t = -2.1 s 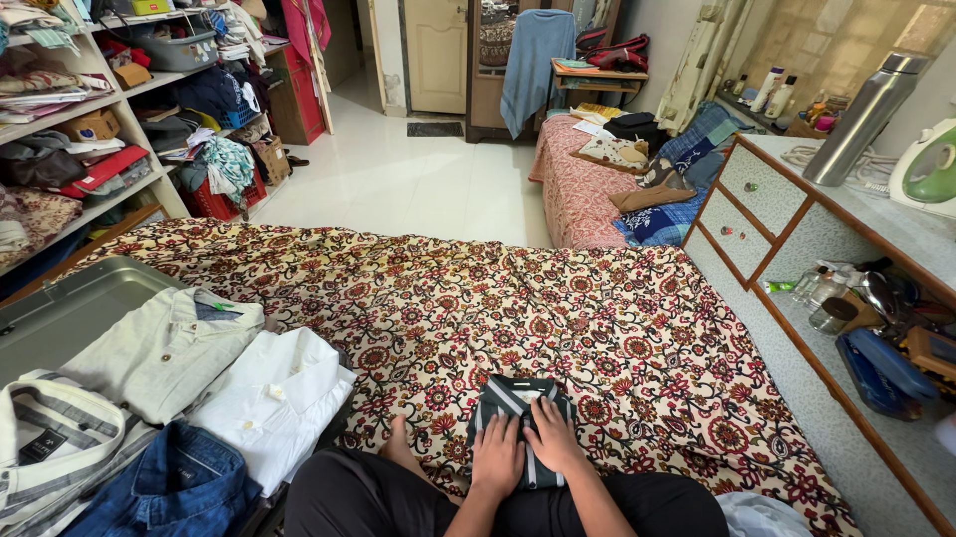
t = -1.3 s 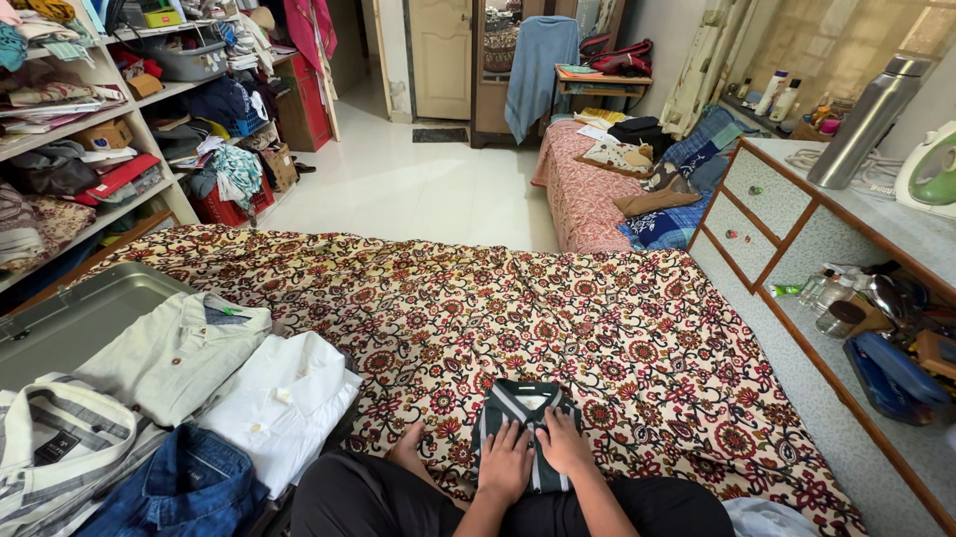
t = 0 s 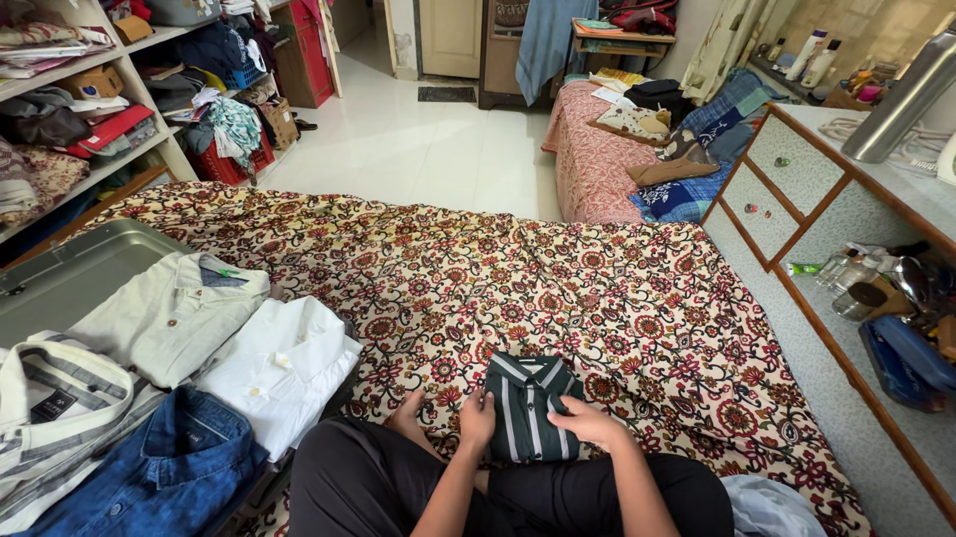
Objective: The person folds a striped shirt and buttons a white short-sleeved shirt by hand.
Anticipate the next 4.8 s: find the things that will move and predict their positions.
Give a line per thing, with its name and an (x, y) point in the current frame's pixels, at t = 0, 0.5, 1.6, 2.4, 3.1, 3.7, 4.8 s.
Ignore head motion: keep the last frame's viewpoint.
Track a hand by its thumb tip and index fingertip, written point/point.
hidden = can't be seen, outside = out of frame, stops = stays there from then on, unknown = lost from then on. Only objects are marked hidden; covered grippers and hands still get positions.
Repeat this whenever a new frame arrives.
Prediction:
dark green striped shirt: (530, 409) (535, 408) (531, 412) (534, 411) (539, 414) (514, 428) (258, 371)
left hand: (491, 390)/(487, 389) (502, 418)/(485, 410) (490, 414)/(486, 412) (556, 410)/(544, 379) (505, 408)/(488, 395) (497, 435)/(487, 422) (224, 392)/(230, 375)
right hand: (550, 414)/(557, 402) (557, 407)/(578, 398) (555, 411)/(571, 391) (553, 404)/(573, 411) (549, 416)/(553, 403) (525, 438)/(534, 417) (511, 455)/(509, 449)

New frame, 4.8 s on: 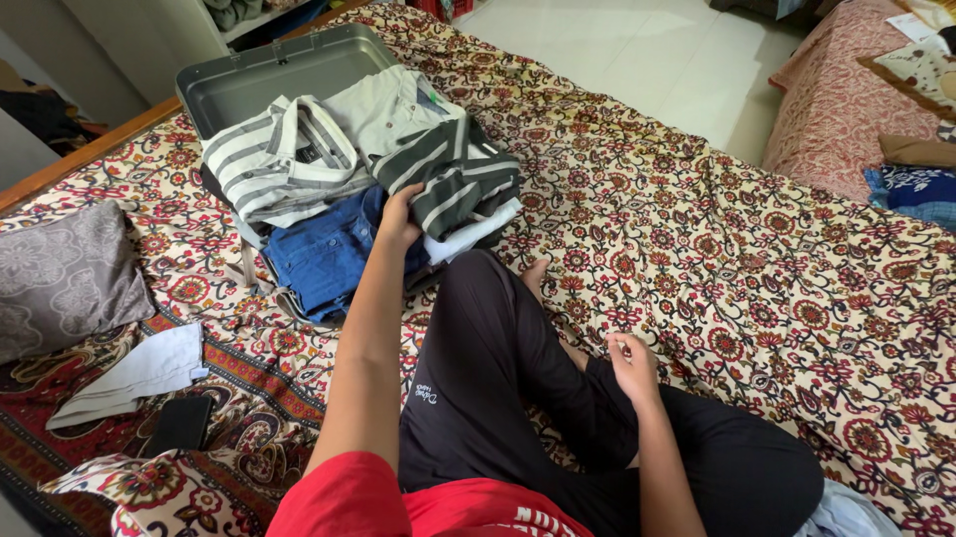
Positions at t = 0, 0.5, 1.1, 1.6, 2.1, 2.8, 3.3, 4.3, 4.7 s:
dark green striped shirt: (447, 176) (463, 175) (450, 172) (450, 173) (472, 198) stops
pale blue-white short-sleeved shirt: (844, 515) (844, 515) (844, 515) (844, 515) (844, 515) (844, 515) (844, 515) (844, 515) outside
left hand: (421, 181)/(425, 172) (447, 169)/(398, 137) (476, 189)/(452, 155) (481, 203)/(456, 155) (511, 287)/(500, 259) (536, 278)/(529, 254) (524, 302)/(523, 281) (529, 292)/(522, 274) (531, 295)/(525, 275)
right hand: (612, 343)/(611, 338) (610, 346)/(609, 341) (604, 347)/(605, 341) (605, 344)/(605, 340) (600, 348)/(602, 343) (624, 423)/(627, 421) outside outside outside

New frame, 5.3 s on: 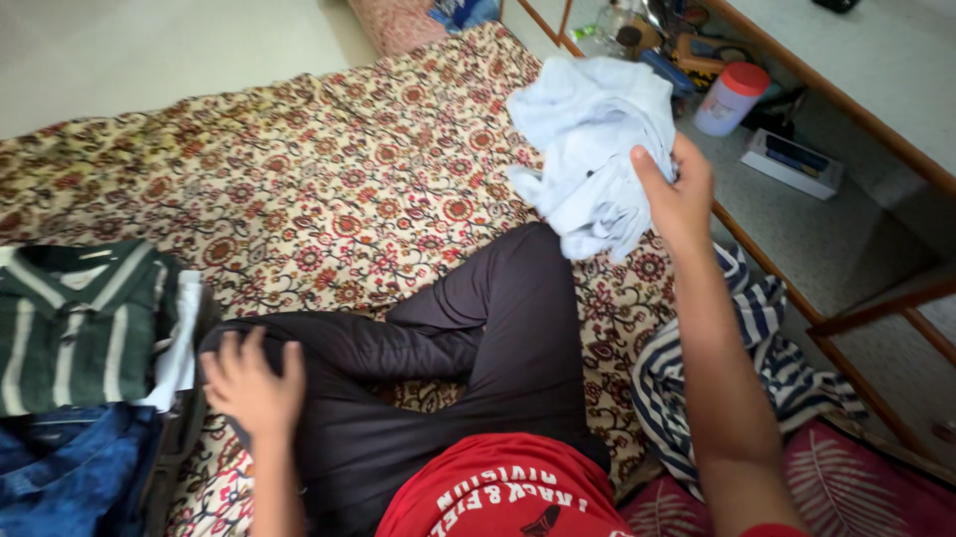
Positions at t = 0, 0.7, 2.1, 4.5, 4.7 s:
pale blue-white short-sleeved shirt: (593, 152) (455, 326) (432, 247) (371, 161) (361, 128)
left hand: (293, 343)/(257, 328) (433, 326)/(437, 319) (340, 90)/(343, 70) outside outside
right hand: (635, 151)/(642, 134) (516, 292)/(517, 289) (582, 107)/(588, 55) unknown

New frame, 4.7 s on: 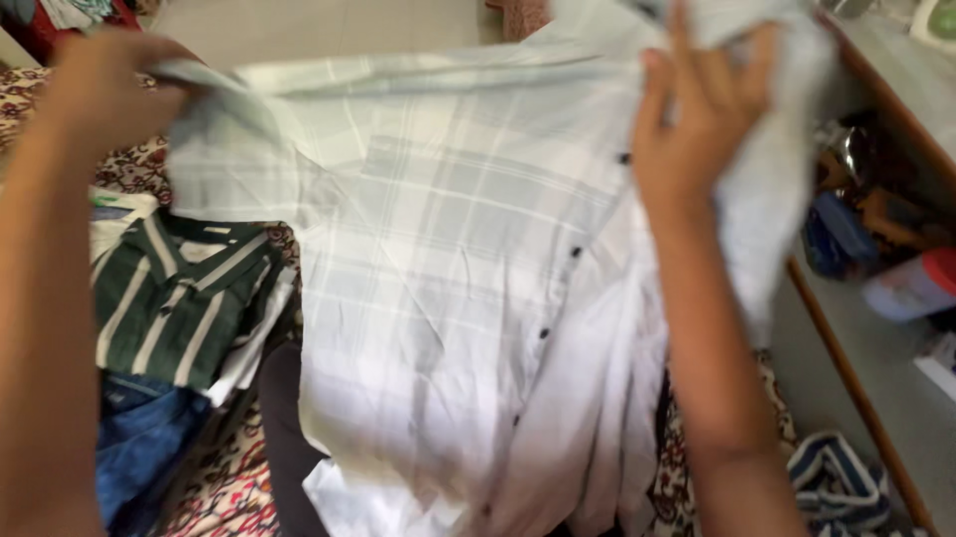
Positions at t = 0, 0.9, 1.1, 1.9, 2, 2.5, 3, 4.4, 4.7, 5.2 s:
pale blue-white short-sleeved shirt: (508, 261) (511, 250) (505, 254) (502, 256) (502, 256) (503, 248) (499, 243) (498, 251) (502, 258) (505, 258)
left hand: (192, 91)/(198, 68) (422, 318)/(400, 289) (416, 330)/(404, 325) (493, 341)/(496, 308) (521, 372)/(523, 341) (511, 378)/(501, 375) (530, 317)/(521, 313) (495, 284)/(495, 281) (509, 320)/(493, 304) (524, 365)/(515, 319)
right hand: (656, 50)/outside (546, 321)/(542, 306) (573, 316)/(562, 310) (564, 337)/(574, 336) (566, 328)/(570, 332) (570, 295)/(580, 286) (538, 304)/(533, 312) (568, 309)/(586, 314) (599, 326)/(604, 329) (596, 348)/(618, 349)

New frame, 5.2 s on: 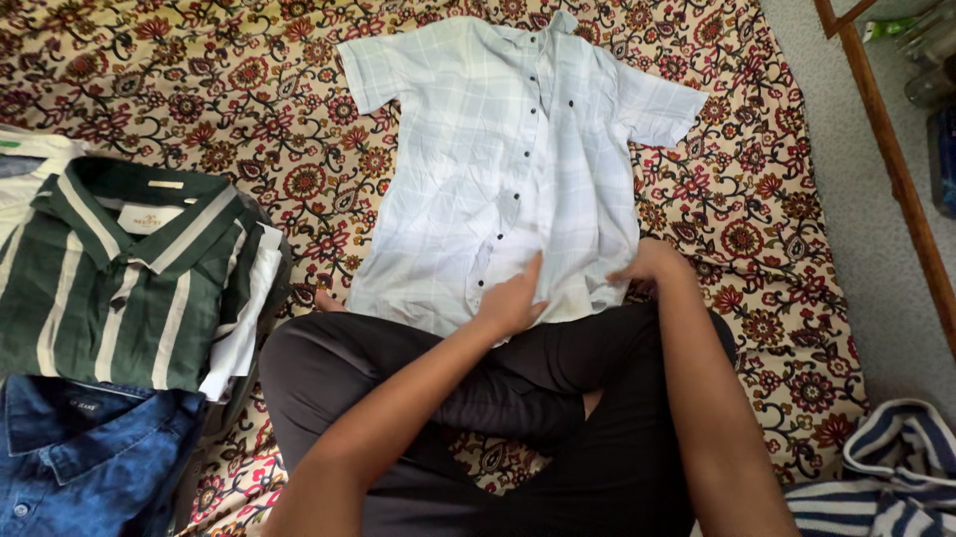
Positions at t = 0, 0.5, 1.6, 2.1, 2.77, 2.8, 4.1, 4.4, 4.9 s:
left hand: (545, 309)/(531, 255) (547, 312)/(540, 273) (484, 326)/(478, 312) (476, 295)/(470, 277) (490, 268)/(485, 257) (489, 273)/(484, 260) (497, 296)/(491, 287) (502, 295)/(501, 290) (512, 272)/(511, 272)
right hand: (619, 278)/(643, 276) (630, 255)/(645, 216) (525, 262)/(514, 252) (565, 316)/(561, 310) (506, 276)/(533, 278) (505, 278)/(534, 278) (522, 287)/(523, 280) (531, 286)/(533, 279) (533, 273)/(538, 263)

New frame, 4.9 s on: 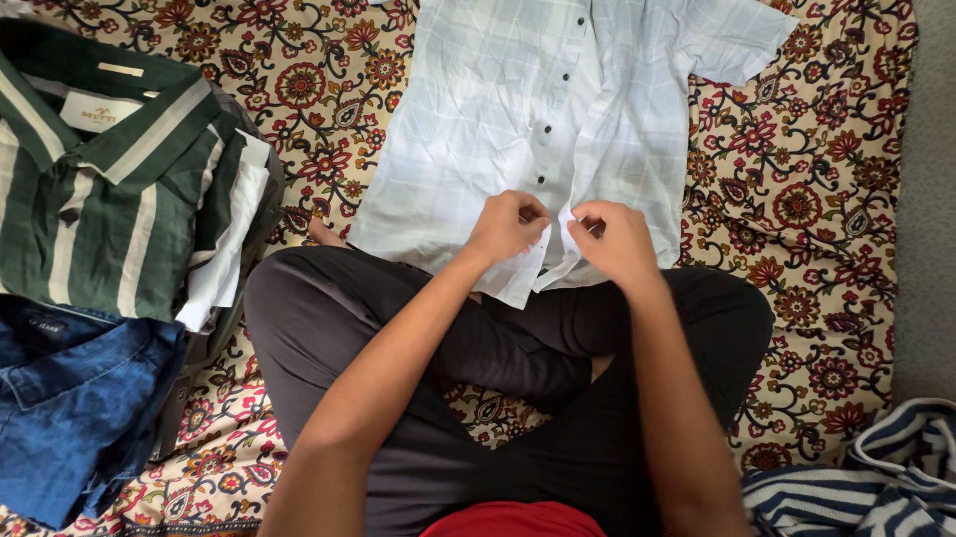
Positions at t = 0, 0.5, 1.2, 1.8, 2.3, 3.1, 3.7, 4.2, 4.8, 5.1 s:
left hand: (545, 222)/(543, 221) (555, 215)/(555, 214) (555, 214)/(557, 207) (555, 218)/(558, 209) (566, 213)/(559, 212) (556, 210)/(554, 201) (552, 215)/(552, 207) (550, 216)/(547, 206) (561, 276)/(539, 256) (544, 274)/(538, 266)
right hand: (569, 227)/(574, 215) (570, 219)/(579, 212) (565, 221)/(571, 216) (567, 221)/(567, 219) (560, 225)/(564, 219) (564, 215)/(564, 215) (566, 220)/(567, 221) (582, 219)/(579, 210) (667, 266)/(667, 245) (697, 260)/(694, 250)

